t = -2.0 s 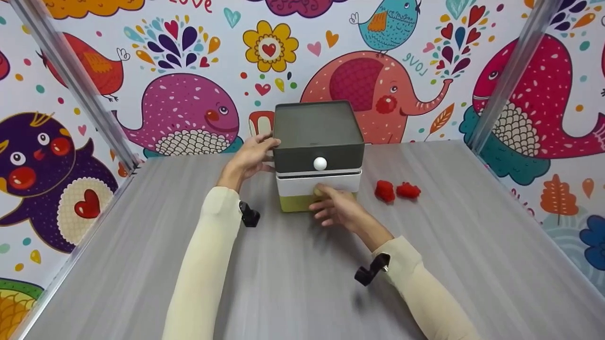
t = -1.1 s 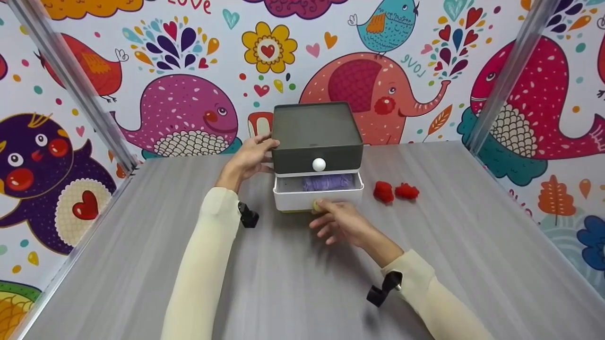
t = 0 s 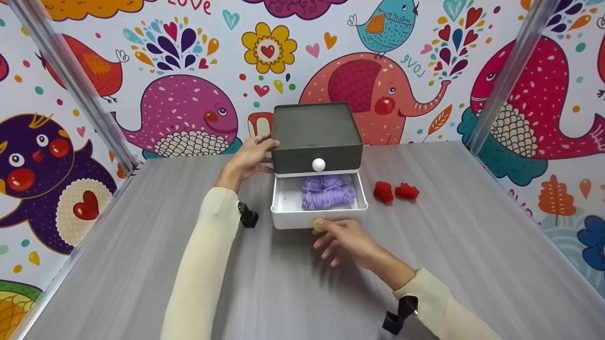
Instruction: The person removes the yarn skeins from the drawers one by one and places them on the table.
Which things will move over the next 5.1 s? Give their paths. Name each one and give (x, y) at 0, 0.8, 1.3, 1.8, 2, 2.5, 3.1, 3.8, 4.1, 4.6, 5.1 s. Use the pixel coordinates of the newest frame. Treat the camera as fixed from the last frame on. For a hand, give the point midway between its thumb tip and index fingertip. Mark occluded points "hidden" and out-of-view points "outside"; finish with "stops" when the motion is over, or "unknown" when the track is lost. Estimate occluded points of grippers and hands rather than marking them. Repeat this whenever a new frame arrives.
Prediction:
white drawer with green knob: (319, 201) (318, 208) (320, 211) stops
long purple yarn skein: (329, 198) (330, 213) (331, 217) (333, 224) (332, 224) (332, 224) (332, 224) (330, 224) (330, 224) (330, 209) (352, 186)
bow-shaped purple yarn skein: (323, 184) (323, 195) (325, 198) stops
right hand: (314, 233) (314, 249) (316, 255) (318, 260) (321, 269) (330, 251) (325, 221) (322, 232) (321, 232) (322, 218) (346, 194)

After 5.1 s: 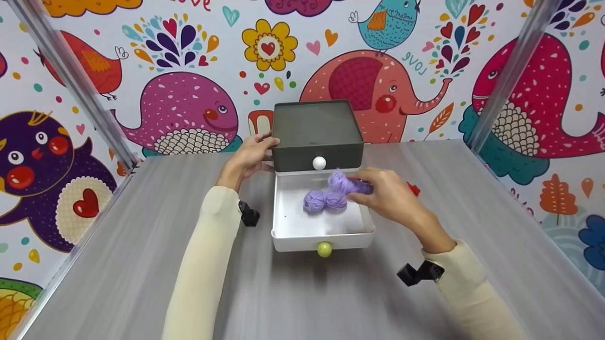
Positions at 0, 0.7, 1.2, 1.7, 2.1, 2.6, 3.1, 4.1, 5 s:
long purple yarn skein: (353, 185) (393, 184) (393, 205) (392, 216) (392, 219) stops
right hand: (347, 193) (388, 191) (389, 212) (385, 218) (384, 219) (385, 220) (388, 207) (349, 196) (330, 198)

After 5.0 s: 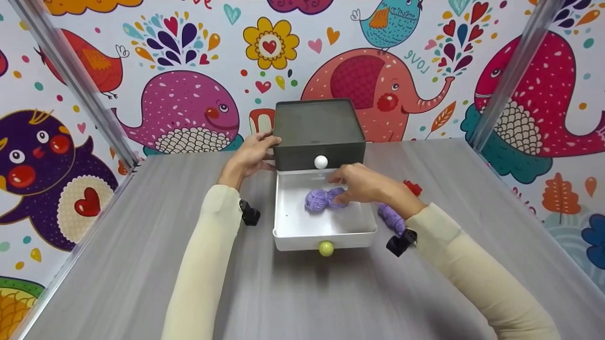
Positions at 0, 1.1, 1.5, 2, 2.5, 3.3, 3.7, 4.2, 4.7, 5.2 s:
bow-shaped purple yarn skein: (326, 199) (326, 200) (330, 195) (338, 183) (355, 174) (400, 187) (415, 197) (428, 214) stops
right hand: (332, 197) (332, 209) (333, 200) (340, 191) (358, 183) (401, 195) (416, 206) (428, 220) (426, 221) (423, 213)

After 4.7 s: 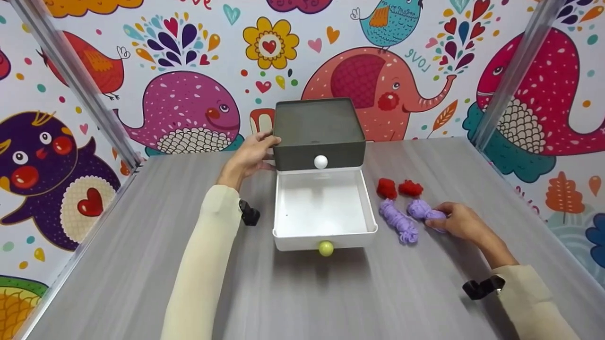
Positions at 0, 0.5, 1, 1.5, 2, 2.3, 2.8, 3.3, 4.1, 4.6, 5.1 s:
white drawer with green knob: (323, 211) (323, 211) (323, 211) (323, 211) (323, 211) (323, 211) (323, 211) (323, 209) (326, 204) (325, 198) (322, 192)
right hand: (427, 221) (424, 212) (403, 234) (385, 254) (363, 260) (349, 260) (329, 259) (321, 259) (324, 239) (321, 229) (319, 215)

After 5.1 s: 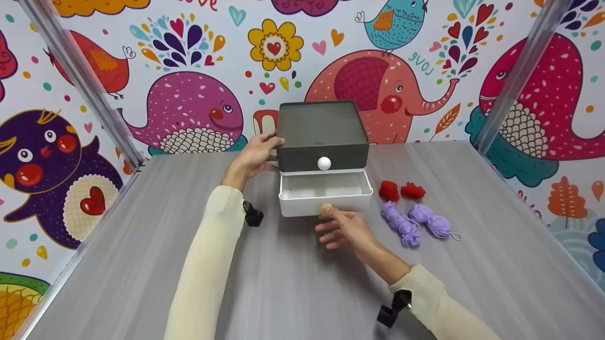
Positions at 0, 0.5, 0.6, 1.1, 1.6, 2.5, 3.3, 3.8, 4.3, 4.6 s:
white drawer with green knob: (325, 194) (325, 189) (325, 188) (323, 184) stops
right hand: (321, 216) (321, 207) (321, 206) (320, 199) (319, 193) (323, 202) (323, 212) stops

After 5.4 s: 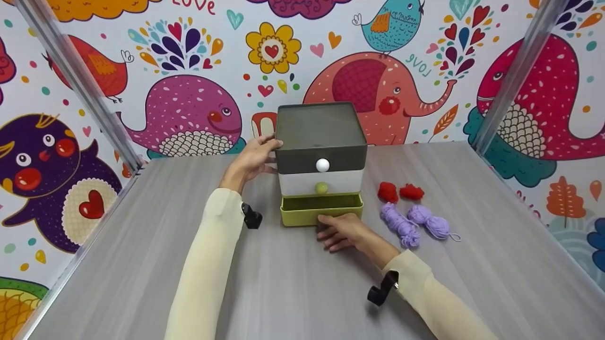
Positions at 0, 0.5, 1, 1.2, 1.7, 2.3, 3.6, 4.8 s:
olive green drawer with dark knob: (321, 210) (321, 216) (323, 222) (324, 224) (324, 229) stops
oval purple yarn ball: hidden (307, 202) (306, 207) (306, 209) (305, 213) stops
right hand: (318, 228) (318, 241) (320, 253) (321, 259) (322, 269) (324, 277) (324, 232) (310, 222)

